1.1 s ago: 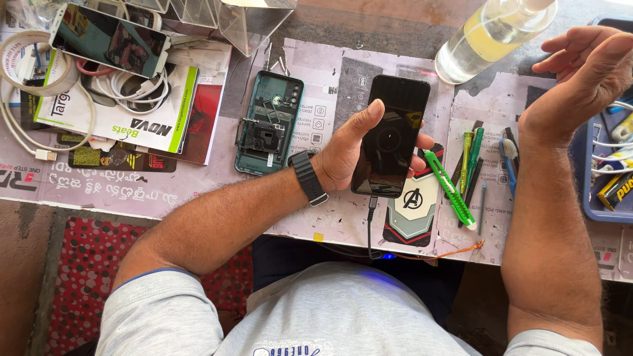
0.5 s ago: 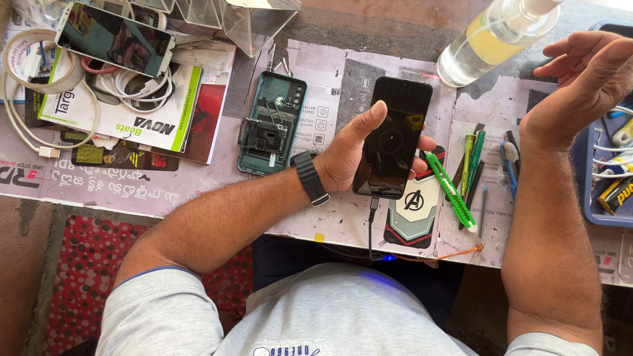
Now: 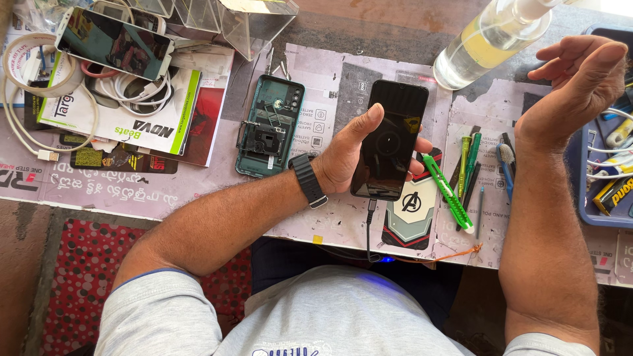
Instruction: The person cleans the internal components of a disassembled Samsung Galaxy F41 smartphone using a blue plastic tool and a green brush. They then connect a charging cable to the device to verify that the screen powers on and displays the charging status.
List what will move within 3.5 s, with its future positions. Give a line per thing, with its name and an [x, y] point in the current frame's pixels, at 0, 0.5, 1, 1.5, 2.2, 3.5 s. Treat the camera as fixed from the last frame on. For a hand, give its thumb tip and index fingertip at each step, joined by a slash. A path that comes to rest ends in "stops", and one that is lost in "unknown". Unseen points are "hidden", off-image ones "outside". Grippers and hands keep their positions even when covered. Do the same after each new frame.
black smartphone: [390, 140] [390, 142] [388, 143] [389, 146] [383, 149] [380, 154]
left hand: [375, 106]/[419, 119] [375, 107]/[419, 121] [374, 109]/[417, 126] [374, 111]/[416, 127] [361, 117]/[407, 136] [360, 124]/[404, 144]
right hand: [604, 71]/[559, 57] [606, 71]/[559, 60] [602, 71]/[560, 59] [602, 72]/[556, 63] [572, 90]/[537, 100] [559, 105]/[536, 129]

